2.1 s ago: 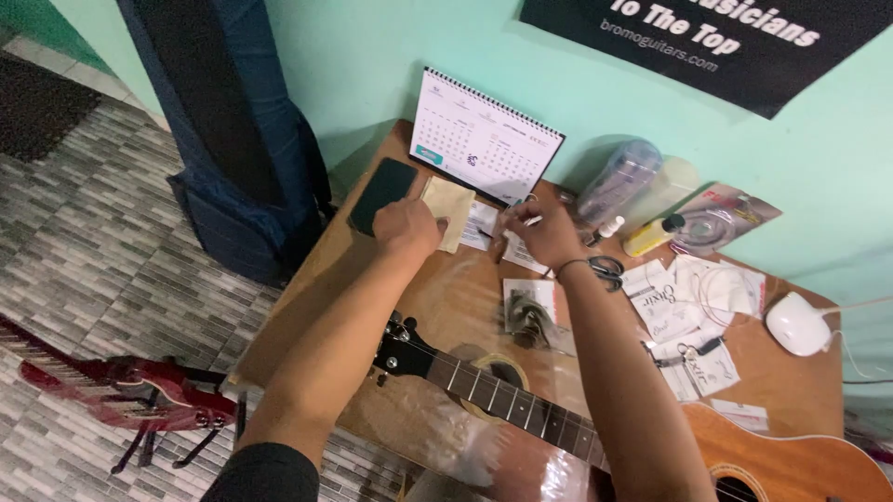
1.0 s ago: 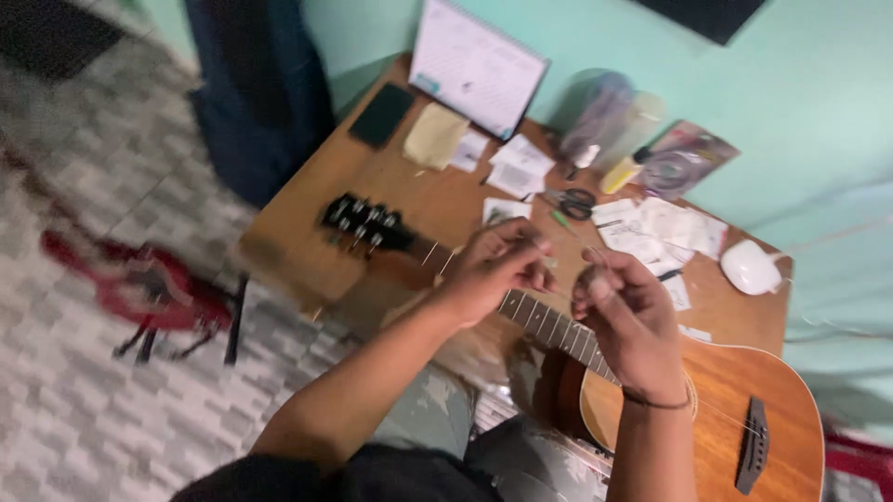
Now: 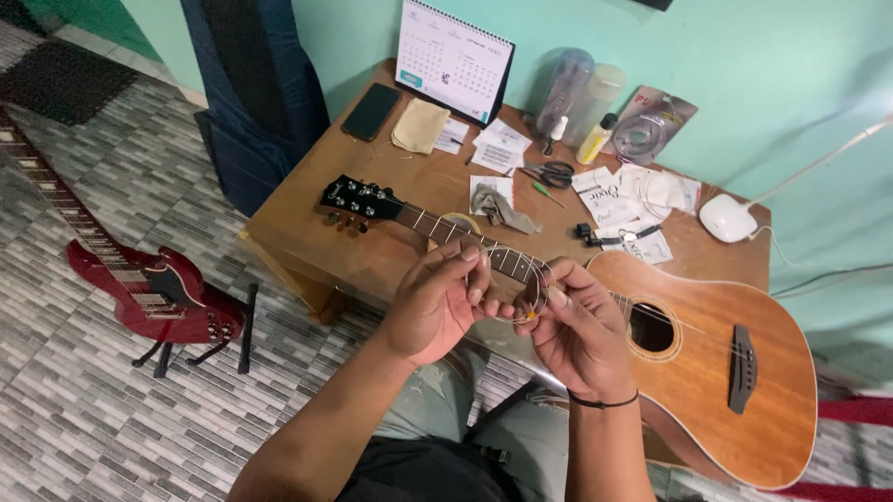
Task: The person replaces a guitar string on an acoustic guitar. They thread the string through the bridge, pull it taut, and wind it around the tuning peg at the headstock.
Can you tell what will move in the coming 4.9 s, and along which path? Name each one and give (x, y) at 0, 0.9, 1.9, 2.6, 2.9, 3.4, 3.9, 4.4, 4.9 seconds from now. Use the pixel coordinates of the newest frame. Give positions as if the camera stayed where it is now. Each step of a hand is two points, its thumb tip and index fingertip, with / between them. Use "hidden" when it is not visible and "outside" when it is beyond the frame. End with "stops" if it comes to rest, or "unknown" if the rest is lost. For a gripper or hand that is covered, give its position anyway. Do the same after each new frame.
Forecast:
thin metal guitar string: (511, 284) (511, 299) (530, 298) (501, 327) (501, 333) (504, 327) (500, 328) (510, 334) (518, 342)
left hand: (477, 250)/(487, 262) (475, 280)/(488, 275) (506, 301)/(508, 283) (504, 332)/(511, 328) (501, 337)/(503, 343) (518, 329)/(507, 338) (482, 299)/(481, 334) (480, 278)/(486, 319) (489, 297)/(488, 330)
right hand: (554, 295)/(541, 286) (556, 317)/(549, 305) (541, 343)/(570, 329) (524, 362)/(518, 365) (533, 360)/(524, 356) (527, 336)/(530, 338) (548, 326)/(544, 316) (528, 323)/(531, 314) (508, 353)/(504, 353)

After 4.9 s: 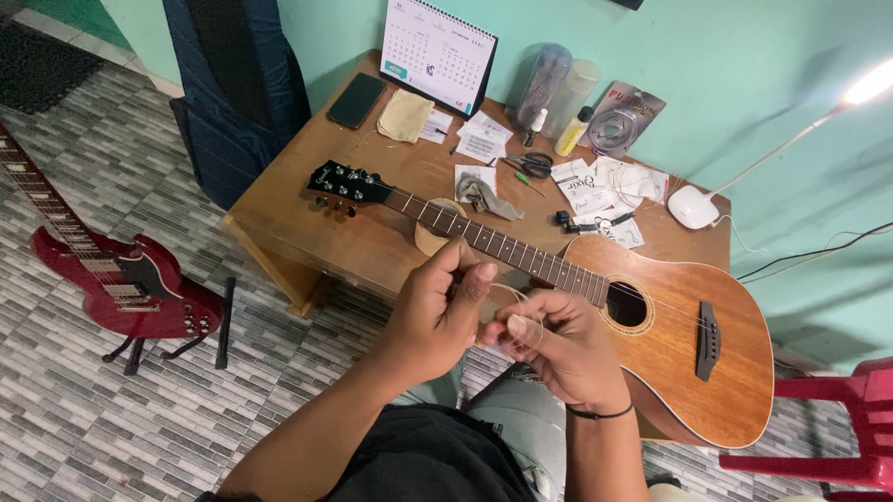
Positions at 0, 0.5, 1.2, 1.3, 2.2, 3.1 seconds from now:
thin metal guitar string: (511, 307) (508, 326) (514, 306) (517, 299) (476, 290) (470, 259)
left hand: (484, 263)/(482, 295) (496, 284)/(474, 305) (481, 285)/(480, 304) (481, 286)/(477, 302) (238, 251)/(246, 244) (408, 239)/(418, 232)
right hand: (500, 319)/(496, 320) (531, 340)/(520, 377) (557, 315)/(556, 317) (565, 320)/(558, 310) (719, 283)/(739, 268) (549, 293)/(541, 271)

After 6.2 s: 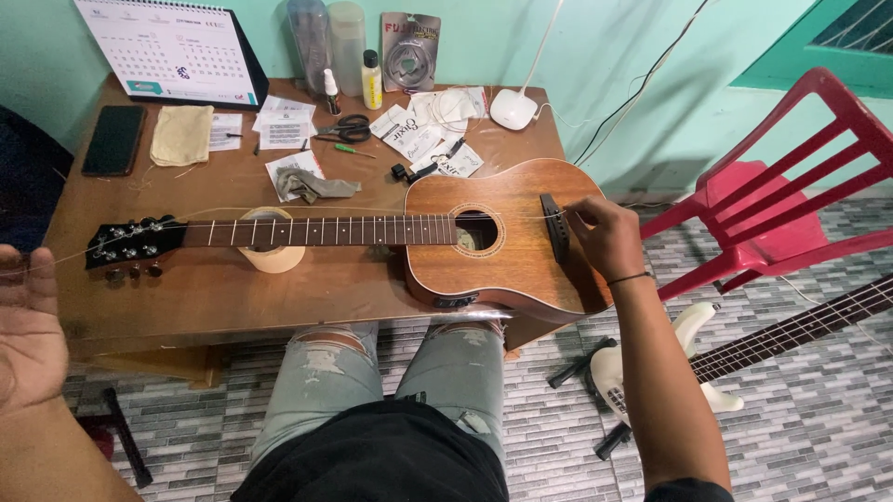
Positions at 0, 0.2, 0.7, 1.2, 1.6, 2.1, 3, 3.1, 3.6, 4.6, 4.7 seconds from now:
thin metal guitar string: (293, 213) (307, 204) (294, 216) (276, 233) (258, 240) (279, 226) (293, 226) (289, 223) (282, 224) (264, 222) (274, 223)
right hand: (568, 215)/(568, 217) (566, 219)/(569, 221) (565, 221)/(563, 227) (550, 228)/(551, 230) (454, 227)/(454, 224) (246, 251)/(241, 240) (221, 231)/(228, 231) (219, 232)/(227, 230) (176, 232)/(173, 228) (113, 221)/(120, 216) (109, 217)/(109, 211)

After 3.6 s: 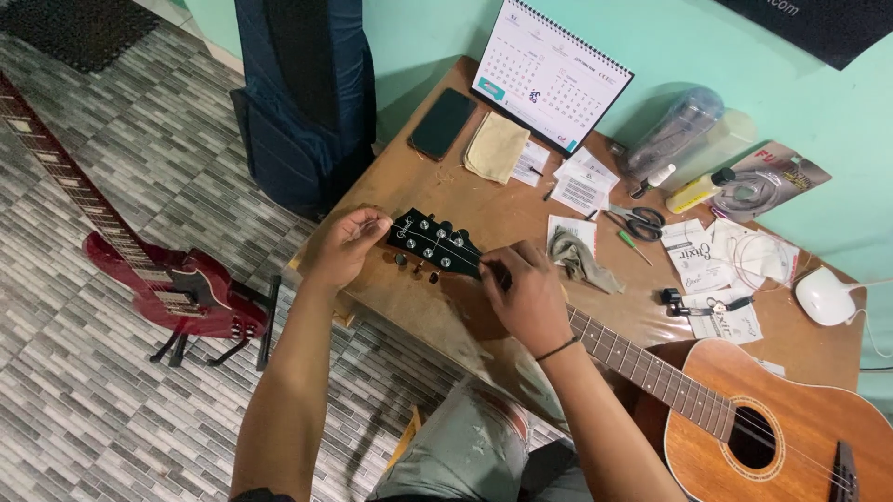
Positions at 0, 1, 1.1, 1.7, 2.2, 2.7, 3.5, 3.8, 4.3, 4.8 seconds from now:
thin metal guitar string: (580, 323) (570, 314) (572, 315) (578, 320) (583, 322) (583, 325) (591, 332) (590, 328) (598, 333) (597, 333)
right hand: (485, 270)/(484, 263) (445, 231)/(450, 228) (442, 223)/(444, 217) (453, 220)/(454, 209) (436, 208)/(445, 202) (474, 234)/(476, 222) (503, 296)/(511, 290) (509, 294)/(517, 289) (508, 284)/(515, 283) (505, 299)/(508, 282)

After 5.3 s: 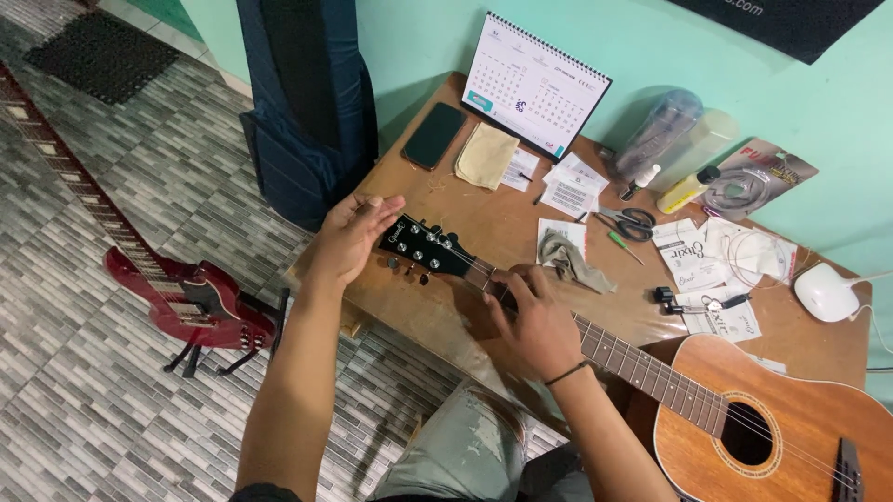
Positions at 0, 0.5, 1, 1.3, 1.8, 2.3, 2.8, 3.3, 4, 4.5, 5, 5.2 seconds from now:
thin metal guitar string: (583, 329) (562, 326) (481, 286) (474, 288) (483, 289) (486, 287) (487, 289) (490, 289) stops
left hand: (381, 198)/(382, 202) (385, 227)/(388, 222) (378, 230)/(387, 226) (383, 232)/(387, 228) (390, 235)/(391, 233) (392, 234)/(392, 234) (393, 231)/(393, 237) stops
right hand: (492, 300)/(496, 281) (485, 291)/(489, 284) (483, 290)/(488, 283) (483, 290)/(490, 286) (482, 290)/(488, 285) (481, 291)/(489, 286) (482, 285)/(489, 283) stops

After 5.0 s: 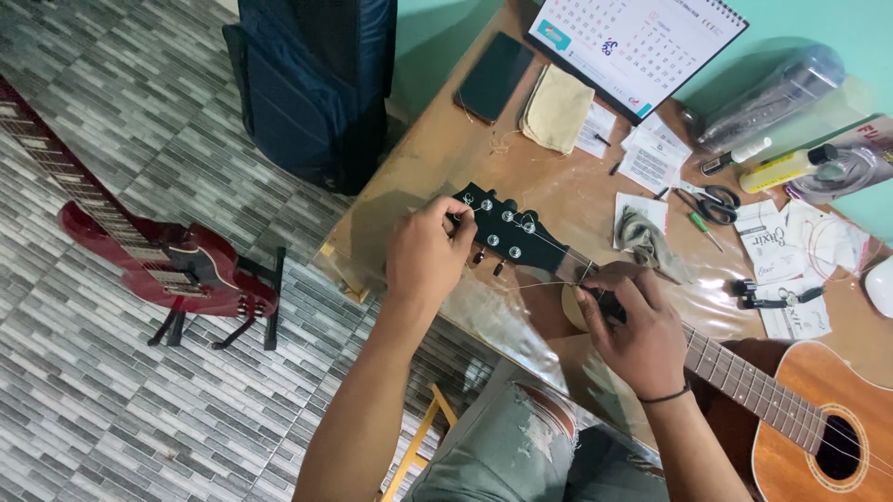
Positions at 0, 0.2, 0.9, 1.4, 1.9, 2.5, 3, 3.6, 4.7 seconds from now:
thin metal guitar string: (607, 297) (606, 296) (607, 303) (606, 302) (607, 303) (608, 304) (652, 321) (679, 332) (686, 335)
left hand: (469, 220)/(466, 224) (469, 218)/(467, 223) (482, 219)/(478, 220) (481, 222)/(474, 220) (483, 215)/(483, 215) (493, 199)/(485, 204) (488, 144)/(478, 145) (493, 152)/(496, 152) (508, 191)/(498, 172)
right hand: (580, 287)/(589, 284) (580, 289)/(590, 286) (585, 302)/(593, 291) (596, 302)/(596, 294) (600, 303)/(601, 297) (593, 304)/(596, 301) (598, 302)/(602, 300) (589, 281)/(594, 281) (582, 273)/(585, 273)

